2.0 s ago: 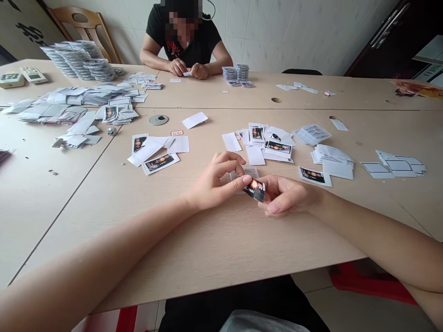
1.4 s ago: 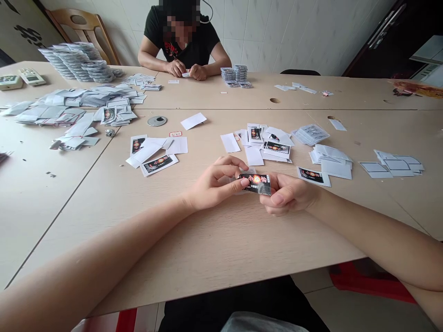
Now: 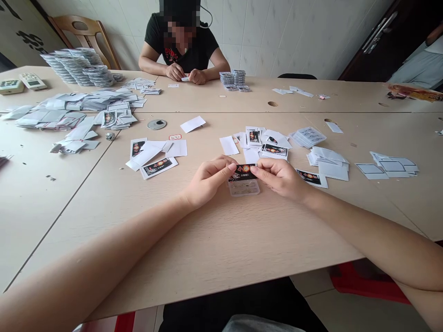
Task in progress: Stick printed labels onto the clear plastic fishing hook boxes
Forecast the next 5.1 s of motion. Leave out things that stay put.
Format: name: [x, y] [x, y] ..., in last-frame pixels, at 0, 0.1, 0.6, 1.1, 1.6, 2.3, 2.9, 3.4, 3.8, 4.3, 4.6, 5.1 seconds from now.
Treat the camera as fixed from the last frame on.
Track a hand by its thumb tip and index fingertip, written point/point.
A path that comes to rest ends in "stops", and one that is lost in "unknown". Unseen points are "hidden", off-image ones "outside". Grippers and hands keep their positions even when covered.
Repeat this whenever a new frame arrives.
black printed label: [243, 172] [243, 171] [243, 171] [245, 173] [255, 157] [252, 156] [252, 157] [241, 175] stops
left hand: [238, 166]/[239, 181] [237, 165]/[241, 179] [236, 163]/[242, 177] [238, 165]/[234, 183] [243, 177]/[232, 173] [235, 185]/[240, 170] [250, 201]/[237, 174] [246, 196]/[241, 162] [237, 172]/[229, 174] [236, 176]/[235, 182] [237, 174]/[239, 180] [237, 170]/[237, 178]
right hand: [252, 169]/[264, 180] [251, 170]/[265, 181] [252, 171]/[266, 183] [255, 170]/[270, 184] [265, 154]/[276, 170] [262, 155]/[268, 171] [261, 155]/[266, 170] [248, 173]/[254, 188] [249, 171]/[254, 185] [249, 172]/[255, 184] [249, 172]/[256, 184] [250, 176]/[255, 183]

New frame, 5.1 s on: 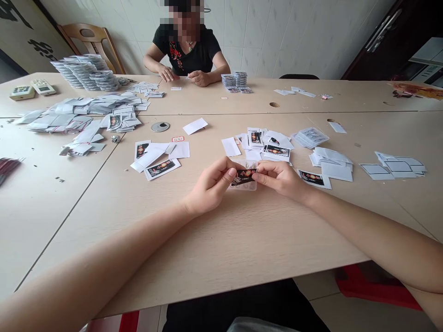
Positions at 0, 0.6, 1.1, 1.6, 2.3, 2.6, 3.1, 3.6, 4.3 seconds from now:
clear plastic fishing hook box: [244, 182] [245, 178] [244, 173] [244, 172] [245, 172] [243, 173] [244, 177] stops
left hand: [239, 171]/[238, 179] [240, 172]/[241, 177] [237, 170]/[229, 177] [237, 169]/[229, 174] [238, 168]/[233, 170] [238, 167]/[231, 171] stops
right hand: [252, 176]/[257, 184] [250, 177]/[259, 185] [252, 172]/[259, 182] [251, 170]/[258, 180] [252, 169]/[259, 178] [252, 170]/[260, 180] [252, 171]/[266, 181] stops

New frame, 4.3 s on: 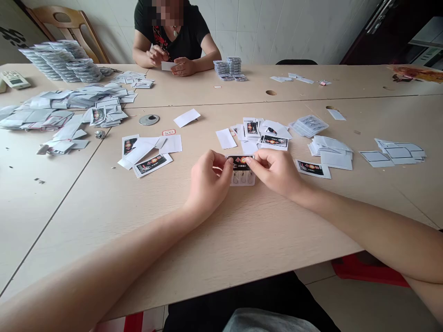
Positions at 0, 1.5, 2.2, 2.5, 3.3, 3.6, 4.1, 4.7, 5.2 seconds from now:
clear plastic fishing hook box: [242, 172] [241, 173] [241, 173] [242, 173] [242, 173] [242, 173] [245, 174] [246, 173] [240, 163]
left hand: [232, 162]/[227, 168] [231, 161]/[227, 168] [231, 162]/[226, 169] [231, 162]/[226, 169] [233, 161]/[229, 165] [234, 161]/[223, 150] [240, 160]/[240, 165] [241, 161]/[242, 168] [234, 155]/[234, 161]
right hand: [248, 161]/[263, 172] [248, 161]/[263, 171] [248, 161]/[263, 171] [249, 161]/[263, 171] [249, 161]/[263, 171] [250, 161]/[265, 171] [252, 161]/[268, 169] [253, 160]/[269, 169] [250, 156]/[273, 165]

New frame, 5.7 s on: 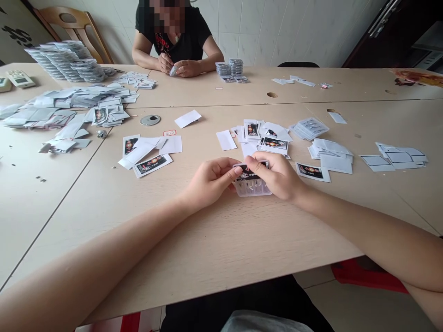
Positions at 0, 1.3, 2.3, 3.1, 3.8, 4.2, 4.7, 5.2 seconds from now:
black printed label: [251, 172] [253, 169] [249, 176] [243, 175] [237, 168] [191, 101] [183, 83] [183, 83]
clear plastic fishing hook box: [252, 180] [252, 182] [248, 187] [241, 187] [237, 179] [191, 102] [183, 84] [183, 84]
left hand: [246, 170]/[249, 171] [249, 176]/[247, 188] [243, 171]/[237, 186] [237, 162]/[236, 181] [229, 165]/[216, 174] [212, 146]/[212, 142] [226, 171]/[234, 170] [224, 170]/[232, 167]
right hand: [245, 157]/[251, 175] [250, 175]/[241, 152] [244, 173]/[239, 180] [249, 159]/[255, 187] [249, 156]/[246, 177] [246, 160]/[232, 163] [239, 175]/[229, 178] unknown

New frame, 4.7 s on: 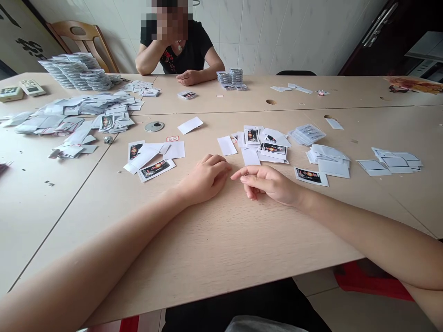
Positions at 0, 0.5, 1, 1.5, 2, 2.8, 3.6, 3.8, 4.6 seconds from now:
clear plastic fishing hook box: [310, 133] [311, 130] [311, 129] [311, 128] [314, 123] [318, 117] [238, 190] stops
left hand: [228, 176]/[236, 174] [227, 175]/[233, 172] [226, 174]/[233, 171] [227, 175]/[233, 172] [227, 175]/[233, 171] [226, 174]/[232, 171] [219, 171]/[230, 161] stops

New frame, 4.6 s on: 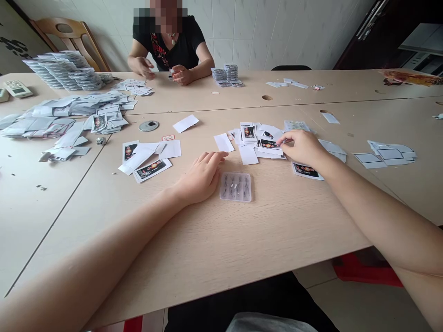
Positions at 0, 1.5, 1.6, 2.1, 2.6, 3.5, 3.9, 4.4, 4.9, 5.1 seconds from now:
bunch of labels on white backing sheets: [269, 146] [276, 130] [278, 129] [237, 166] [224, 178] [223, 182] [224, 176] [230, 172] [224, 174] [221, 174]
left hand: [218, 169]/[228, 159] [218, 171]/[228, 159] [217, 172]/[228, 159] [222, 157]/[221, 149] [229, 164]/[232, 164] [230, 159]/[226, 168] [220, 150]/[226, 166] [230, 168]/[229, 164] [227, 171]/[226, 162] [231, 169]/[226, 163]
right hand: [285, 146]/[277, 145] [293, 124]/[290, 123] [293, 123]/[291, 123] [262, 154]/[258, 152] [253, 171]/[247, 170] [241, 178]/[234, 167] [246, 165]/[247, 171] [250, 155]/[253, 165] [250, 175]/[241, 175] [254, 185]/[241, 187]

